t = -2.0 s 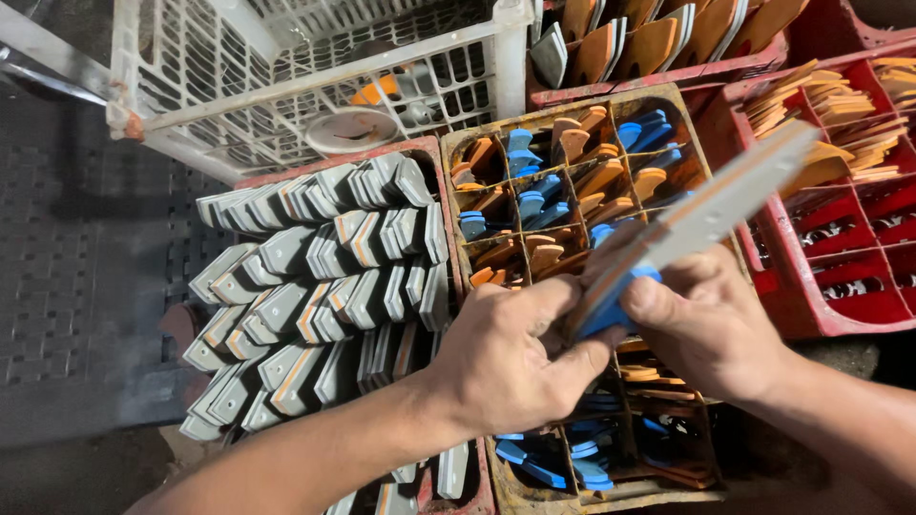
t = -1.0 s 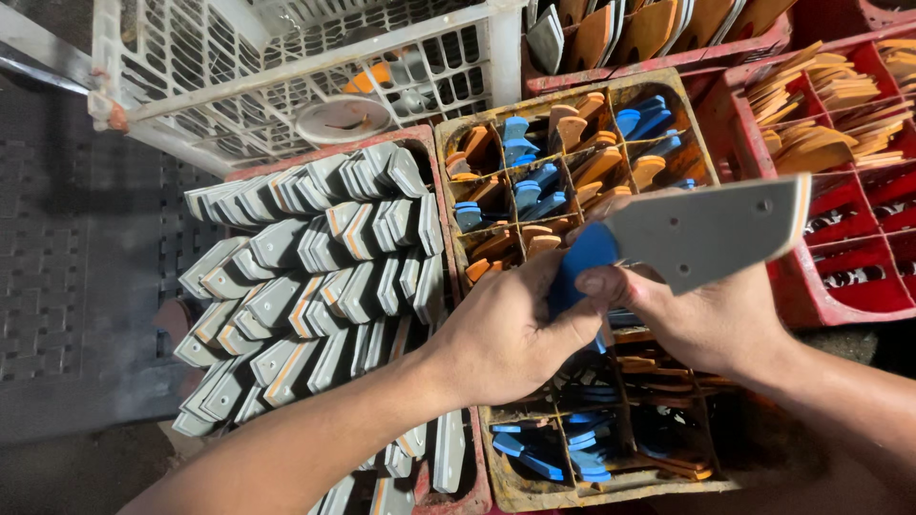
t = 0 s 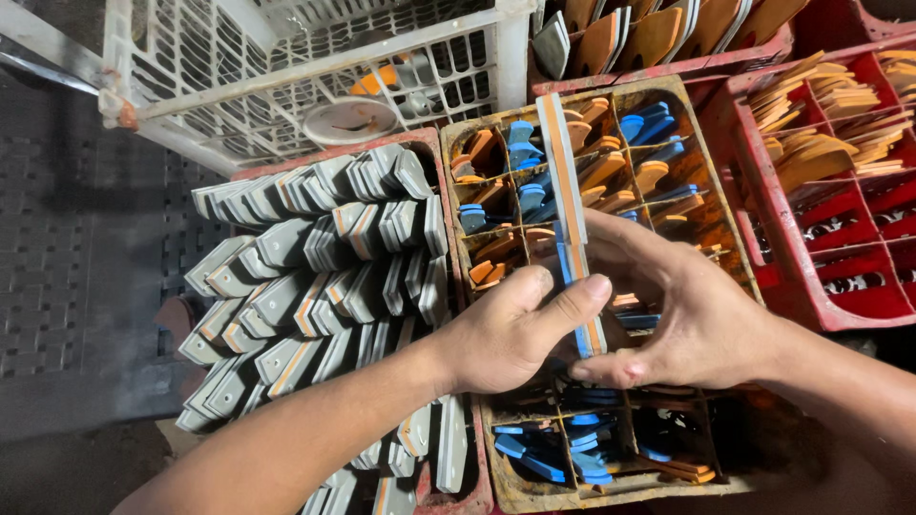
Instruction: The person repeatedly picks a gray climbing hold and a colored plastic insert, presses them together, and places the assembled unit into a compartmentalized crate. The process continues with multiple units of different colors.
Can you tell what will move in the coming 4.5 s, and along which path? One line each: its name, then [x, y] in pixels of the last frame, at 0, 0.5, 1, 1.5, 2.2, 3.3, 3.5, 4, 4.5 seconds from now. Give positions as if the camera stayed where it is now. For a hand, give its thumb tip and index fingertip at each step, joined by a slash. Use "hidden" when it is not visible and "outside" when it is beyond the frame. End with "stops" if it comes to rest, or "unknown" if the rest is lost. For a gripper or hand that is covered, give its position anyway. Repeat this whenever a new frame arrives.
gray layered plate with blue backing: [570, 222] [579, 221] [554, 231] [611, 255] [574, 250] [553, 232] [560, 233] [572, 236] [577, 231]
blue curved plastic insert: hidden [655, 416] [654, 430] [681, 369] [677, 227] [598, 272] stops
left hand: [598, 284]/[623, 280] [601, 297]/[577, 338] [588, 273]/[587, 257] [616, 317]/[621, 315] [596, 290]/[598, 280] [564, 269]/[576, 250] [567, 272]/[581, 244] [574, 269]/[586, 235] [578, 271]/[586, 237]
right hand: [594, 380]/[571, 209] [587, 382]/[579, 218] [654, 479]/[685, 460] [740, 369]/[754, 372] [678, 244]/[649, 175] [594, 271]/[590, 222] [598, 273]/[593, 221] stops

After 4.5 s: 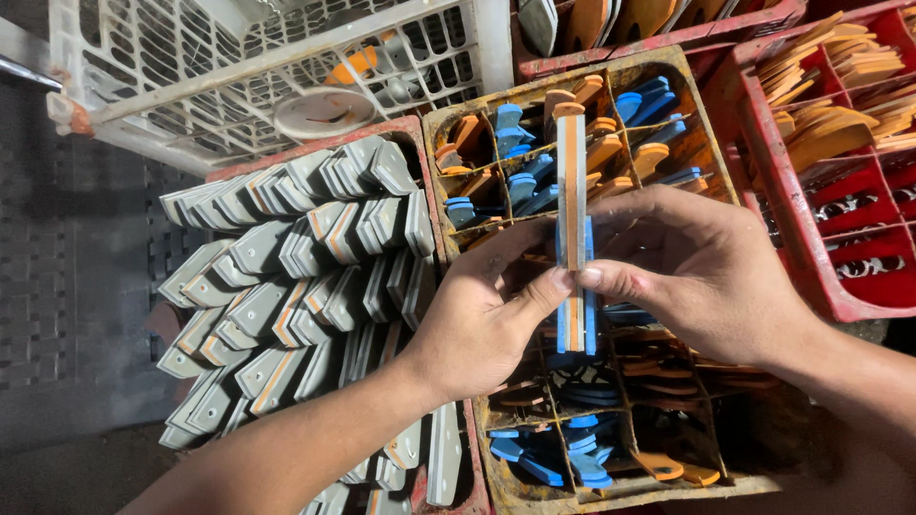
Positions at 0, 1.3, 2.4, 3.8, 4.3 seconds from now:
gray layered plate with blue backing: [571, 229] [578, 198] [577, 205] [611, 220] [640, 175]
blue curved plastic insert: [590, 286] [589, 271] [587, 271] [599, 305] [606, 288]
left hand: [571, 275]/[581, 235] [586, 297]/[583, 194] [584, 302]/[583, 206] [581, 342]/[589, 307] [615, 361]/[565, 269]
right hand: [598, 279]/[585, 223] [603, 353]/[593, 177] [610, 357]/[585, 180] [626, 284]/[600, 251] [634, 264]/[649, 242]

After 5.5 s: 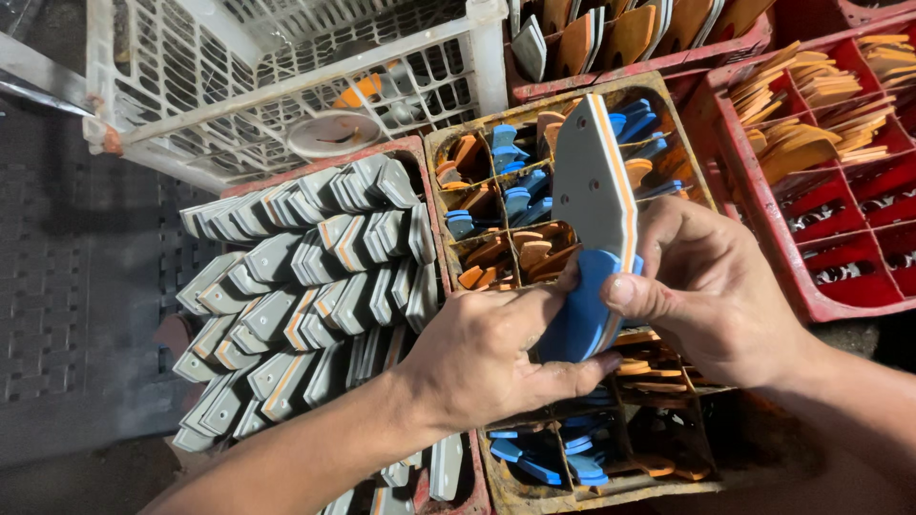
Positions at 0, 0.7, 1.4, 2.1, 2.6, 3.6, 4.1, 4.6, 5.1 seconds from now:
gray layered plate with blue backing: [597, 222] [596, 217] [575, 225] [617, 290] [678, 248] [680, 237] [642, 198] [621, 157] [618, 167]
blue curved plastic insert: [587, 306] [598, 305] [606, 302] [604, 349] [627, 328] [633, 312] [635, 284] [611, 249] [604, 250]
left hand: [605, 377]/[576, 322] [604, 386]/[572, 309] [605, 347]/[564, 340] [545, 263]/[618, 279] [635, 252]/[651, 284] [633, 258]/[627, 270] [625, 239]/[677, 274] [659, 280]/[635, 239] [625, 302]/[611, 263]
right hand: [619, 285]/[645, 280] [639, 262]/[640, 249] [653, 267]/[600, 225] [650, 310]/[586, 277] [839, 162]/[646, 245] [804, 132]/[655, 229] [732, 122]/[663, 194] [631, 217]/[639, 210] [628, 216]/[661, 208]

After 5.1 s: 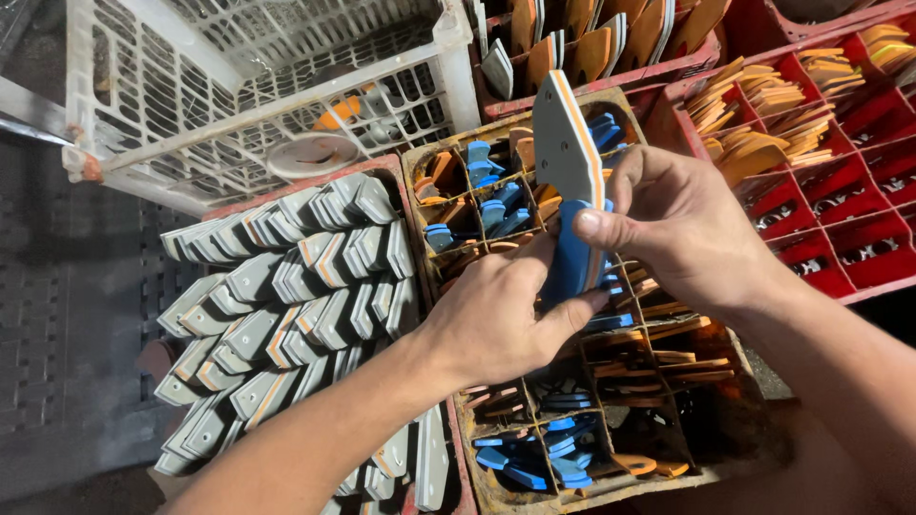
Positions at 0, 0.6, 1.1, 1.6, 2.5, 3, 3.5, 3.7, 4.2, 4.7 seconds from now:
gray layered plate with blue backing: [572, 179] [329, 13] [345, 57] [351, 101] stops
blue curved plastic insert: [572, 257] [297, 13] [304, 69] [348, 122] stops
gray layered plate with orange stripe: hidden hidden hidden hidden outside outside outside outside [589, 336] [560, 271]
left hand: [590, 304]/[577, 269] [323, 46]/outside [309, 80]/[274, 9] [426, 361]/[429, 313] outside outside/[355, 509] outside/[355, 508] outside/[363, 491] [593, 452]/[560, 269] [569, 301]/[565, 297]
right hand: [587, 224]/[617, 215] [643, 172]/[630, 174] [654, 246]/[662, 246] [671, 398]/[653, 385] [617, 369]/[600, 353] [593, 387]/[595, 368] [601, 384]/[601, 364] [597, 383]/[576, 360] [602, 391]/[566, 295] [708, 444]/[665, 407]

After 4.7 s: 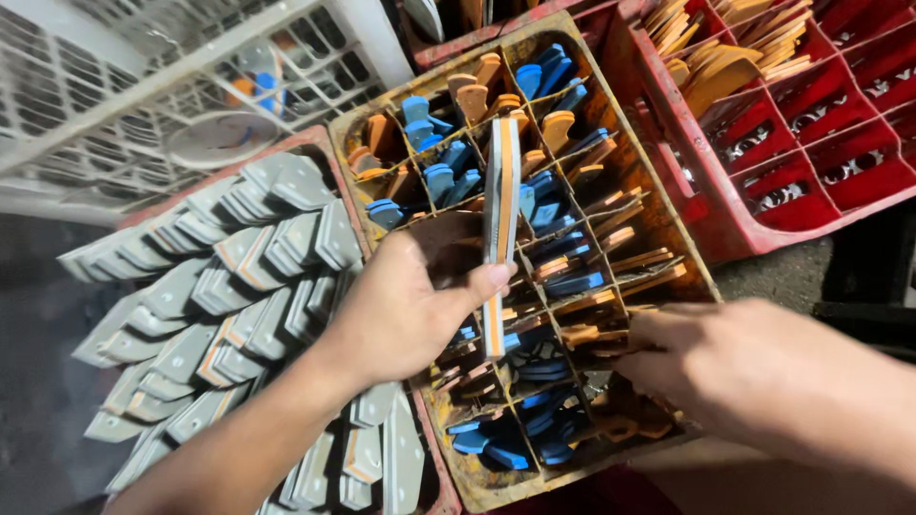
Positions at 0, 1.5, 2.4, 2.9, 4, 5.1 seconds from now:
gray layered plate with orange stripe: [499, 236] [455, 230] [459, 220] [463, 228] [418, 174] [443, 217]
orange curved plastic insert: hidden [552, 246] [497, 260] [491, 266] [462, 215] [472, 231]
left hand: [511, 272]/[510, 264] [467, 256]/[497, 243] [468, 244]/[485, 218] [466, 250]/[485, 224] [457, 244]/[438, 136] [474, 274]/[447, 171]
right hand: [679, 400]/[633, 364] [583, 273]/[548, 190] [488, 261]/[484, 175] [488, 265]/[478, 187] [502, 304]/[483, 223] [489, 262]/[482, 196]

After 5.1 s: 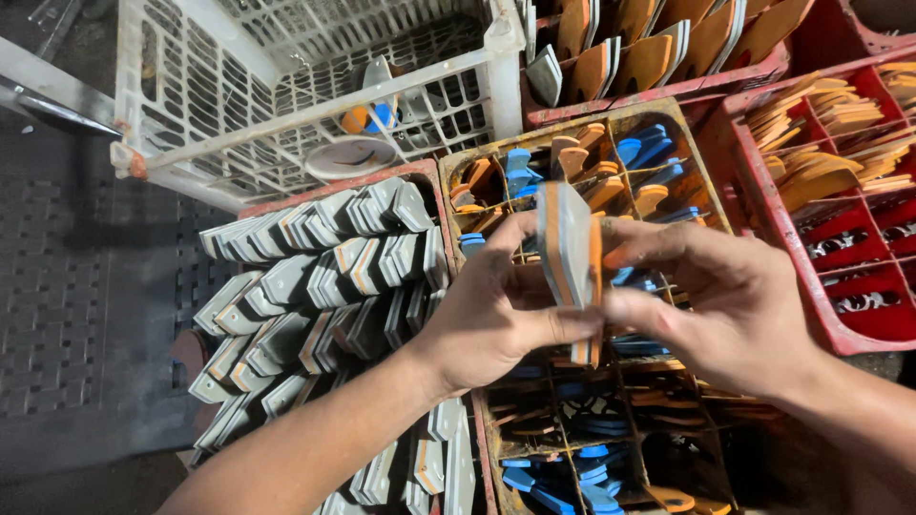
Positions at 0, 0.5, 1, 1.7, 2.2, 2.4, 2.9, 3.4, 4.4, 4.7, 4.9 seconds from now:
gray layered plate with orange stripe: [570, 269] [566, 279] [604, 208] [644, 206] [625, 215] [623, 214] [630, 213] [661, 272] [689, 293] [557, 394] [574, 390]
orange curved plastic insert: [595, 286] [596, 311] [618, 289] [618, 285] [610, 292] [619, 297] [606, 286] [613, 345] [631, 366] hidden hidden
left hand: [593, 325]/[576, 229] [602, 343]/[593, 245] [595, 318]/[603, 296] [625, 377]/[607, 284] [613, 372]/[607, 314] [634, 377]/[608, 297] [595, 321]/[571, 311] [618, 333]/[626, 315] [563, 286]/[616, 300] [572, 312]/[568, 283] [561, 319]/[555, 284]
right hand: [613, 317]/[609, 257] [613, 304]/[609, 286] [641, 269]/[640, 229] [655, 272]/[669, 228] [647, 276]/[662, 252] [661, 279]/[656, 234] [653, 255]/[621, 210] [649, 281]/[612, 224] [755, 171]/[649, 282] [559, 424]/[561, 327] [612, 412]/[570, 324]

